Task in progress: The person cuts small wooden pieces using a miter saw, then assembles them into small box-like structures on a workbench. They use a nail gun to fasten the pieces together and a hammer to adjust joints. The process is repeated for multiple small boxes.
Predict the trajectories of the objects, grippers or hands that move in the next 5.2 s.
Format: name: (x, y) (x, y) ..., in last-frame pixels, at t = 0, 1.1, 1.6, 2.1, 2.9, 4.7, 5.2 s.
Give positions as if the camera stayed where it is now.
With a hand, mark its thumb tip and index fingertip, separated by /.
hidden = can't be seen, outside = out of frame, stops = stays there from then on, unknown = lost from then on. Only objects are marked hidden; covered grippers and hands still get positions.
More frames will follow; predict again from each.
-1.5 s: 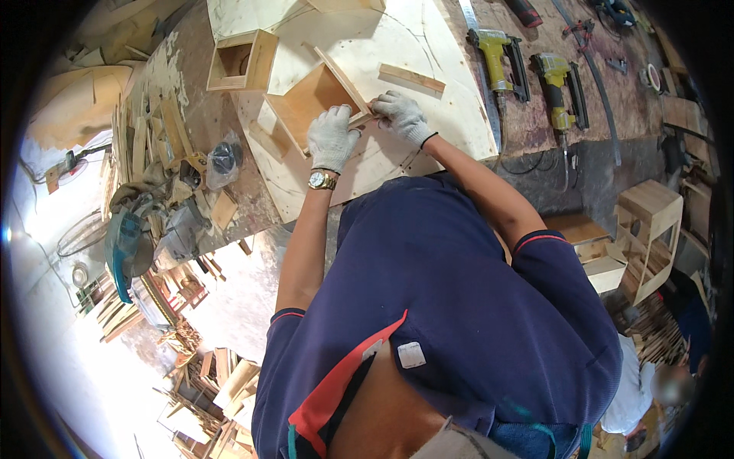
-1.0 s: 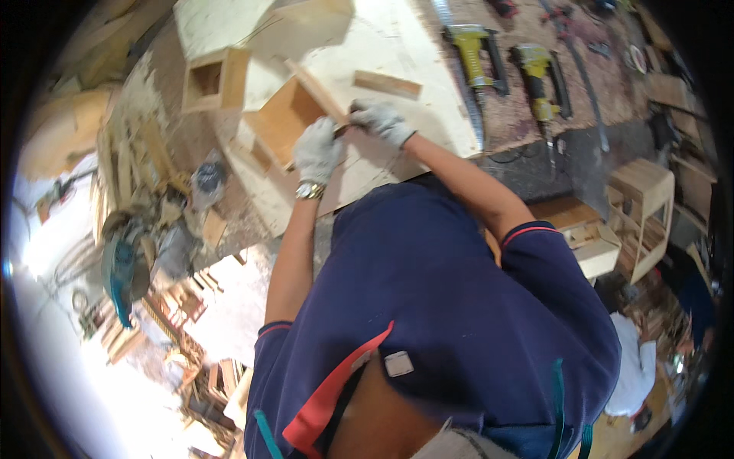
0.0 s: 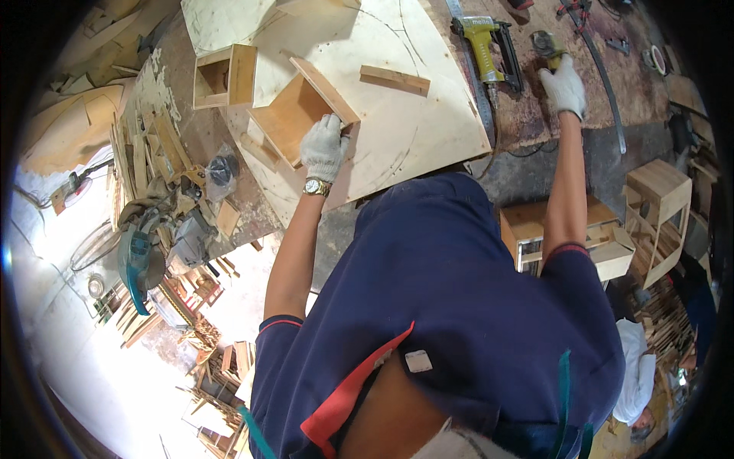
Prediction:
open plywood box: (302, 111) (301, 110) (301, 111) (302, 111) (302, 111) (294, 72) (298, 64)
yellow-green nail gun: (550, 55) (406, 115) (403, 113) (406, 110) (405, 112) (441, 137) (441, 137)
left hand: (347, 131)/(337, 126) (336, 136)/(331, 128) (343, 131)/(331, 128) (342, 131)/(331, 128) (366, 143)/(319, 98) (283, 119)/(298, 85) (349, 83)/(293, 100)
right hand: (543, 68)/(564, 58) (407, 108)/(403, 109) (401, 108)/(399, 112) (405, 105)/(397, 104) (406, 106)/(395, 103) (311, 89)/(323, 87) (316, 81)/(318, 72)

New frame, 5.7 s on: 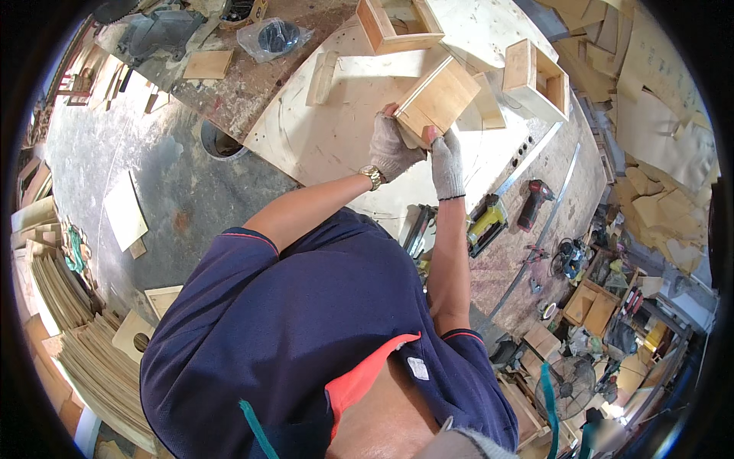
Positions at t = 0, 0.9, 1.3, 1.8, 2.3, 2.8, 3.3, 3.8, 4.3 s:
open plywood box: (436, 101) (427, 97) (425, 99) (435, 105) (441, 110) (442, 107) (446, 100) (445, 102) (379, 127)
yellow-green nail gun: (422, 233) (422, 233) (422, 233) (437, 236) (484, 196) (465, 177) (458, 159) (476, 171) (410, 224)
left hand: (414, 126)/(404, 107) (422, 146)/(397, 108) (416, 146)/(391, 107) (424, 153)/(400, 109) (428, 155)/(404, 113) (434, 155)/(405, 111) (431, 151)/(404, 109) (425, 137)/(400, 106) (360, 169)/(351, 184)
right hand: (434, 124)/(429, 118) (422, 118)/(413, 123) (455, 173)/(461, 169) (437, 241)/(450, 240) (473, 209)/(484, 194) (454, 182)/(469, 166) (443, 163)/(459, 156) (458, 172)/(478, 156) (403, 242)/(421, 211)

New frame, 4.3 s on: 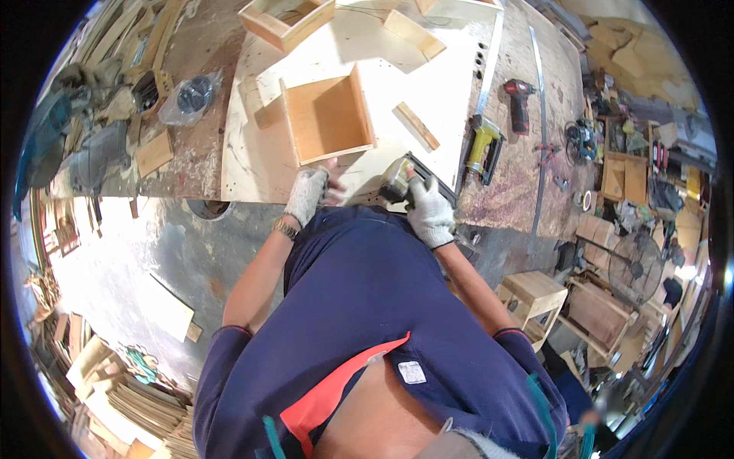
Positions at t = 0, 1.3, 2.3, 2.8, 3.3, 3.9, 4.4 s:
narrow wooden strip: (416, 125) (381, 135) (359, 153) (351, 155) (349, 155) stops
left hand: (333, 163)/(334, 179) (373, 150)/(378, 123) (354, 154)/(347, 143) (351, 162)/(339, 141) (349, 163)/(336, 141) stops
right hand: (411, 205)/(411, 169) (394, 121)/(385, 132) (373, 152)/(364, 137) (363, 130)/(366, 123) (356, 137)/(360, 126) (358, 145)/(359, 143) (357, 146)/(359, 143)

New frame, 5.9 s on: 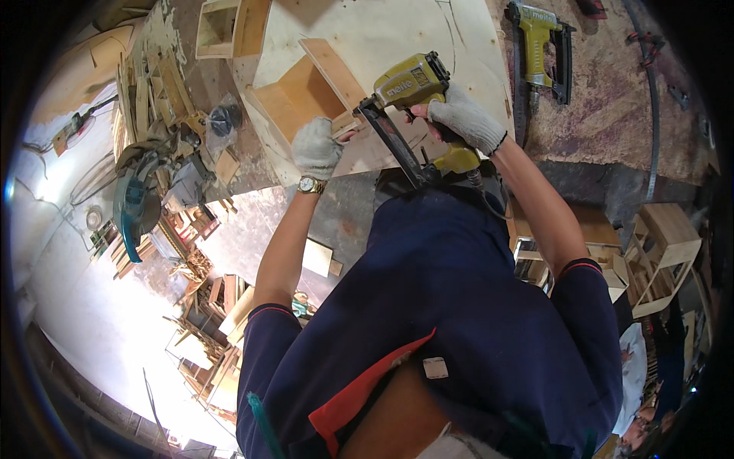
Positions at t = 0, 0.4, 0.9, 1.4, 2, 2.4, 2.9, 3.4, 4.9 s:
open plywood box: (310, 94) (308, 94) (309, 95) (307, 96) (407, 106) (413, 101) (411, 103) (411, 102) (403, 101)
yellow-green nail gun: (419, 109) (419, 106) (421, 109) (424, 107) (528, 110) (521, 118) (498, 78) (506, 73) (494, 77)
narrow wooden strip: (346, 127) (345, 127) (346, 126) (345, 126) (392, 55) (418, 44) (413, 48) (413, 49) (406, 48)
left hand: (355, 132)/(328, 127) (354, 133)/(329, 127) (354, 131)/(327, 128) (354, 131)/(327, 128) (387, 82)/(384, 84) (408, 64)/(402, 38) (393, 59)/(393, 45) (402, 63)/(393, 47) (394, 62)/(389, 47)
right hand: (413, 108)/(412, 105) (412, 106)/(410, 103) (414, 109)/(411, 111) (417, 105)/(414, 101) (536, 109)/(527, 99) (535, 122)/(526, 109) (509, 78)/(500, 72) (517, 72)/(507, 64) (511, 70)/(500, 67)

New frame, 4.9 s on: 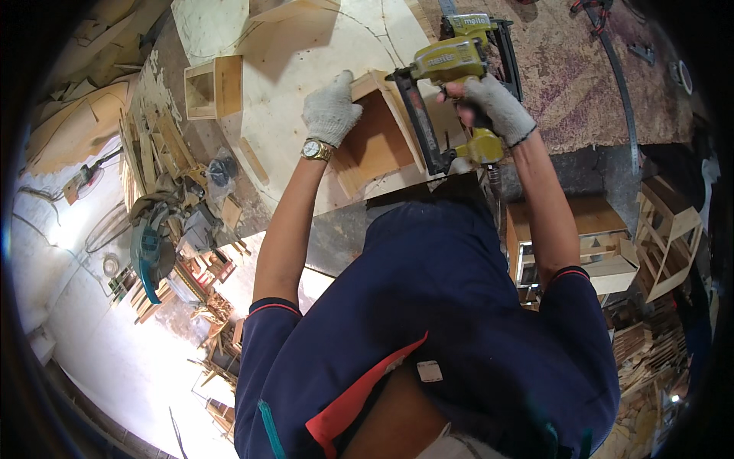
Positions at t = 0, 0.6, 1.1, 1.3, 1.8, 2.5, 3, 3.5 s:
open plywood box: (369, 134) (274, 59) (278, 39) (279, 28) (354, 82) (346, 92) (330, 106) (341, 92)
yellow-green nail gun: (451, 92) (512, 113) (458, 115) (437, 118) (390, 113) (379, 107) (355, 144) (409, 130)
left hand: (354, 100)/(347, 87) (279, 78)/(263, 48) (282, 70)/(265, 32) (271, 56)/(254, 29) (367, 121)/(315, 70) (374, 114)/(312, 70) (322, 117)/(283, 80) (357, 132)/(303, 85)
right hand: (450, 83)/(443, 82) (510, 101)/(509, 93) (448, 112)/(449, 98) (422, 113)/(424, 98) (366, 125)/(383, 79) (365, 118)/(364, 75) (346, 161)/(354, 119) (391, 133)/(404, 108)

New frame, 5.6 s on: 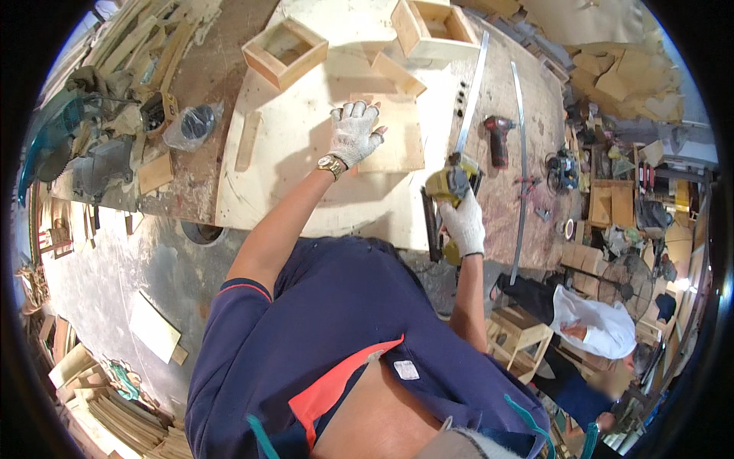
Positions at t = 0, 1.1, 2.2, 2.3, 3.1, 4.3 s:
open plywood box: (387, 133) (279, 148) stops
yellow-green nail gun: (450, 204) (431, 215) hidden hidden (450, 201) (450, 201)
small plywood panels: (155, 173) (155, 173) (176, 165) (184, 164) (351, 172) (344, 189)
left hand: (384, 134)/(377, 112) (329, 216)/(319, 214) (184, 171)/(161, 151) (202, 173)/(176, 149) (355, 210)/(339, 145) (348, 228)/(334, 155)
right hand: (440, 202)/(453, 183) (391, 185)/(408, 165) (399, 180)/(408, 168) (397, 178)/(402, 170) (424, 165)/(415, 185) (369, 168)/(364, 187)

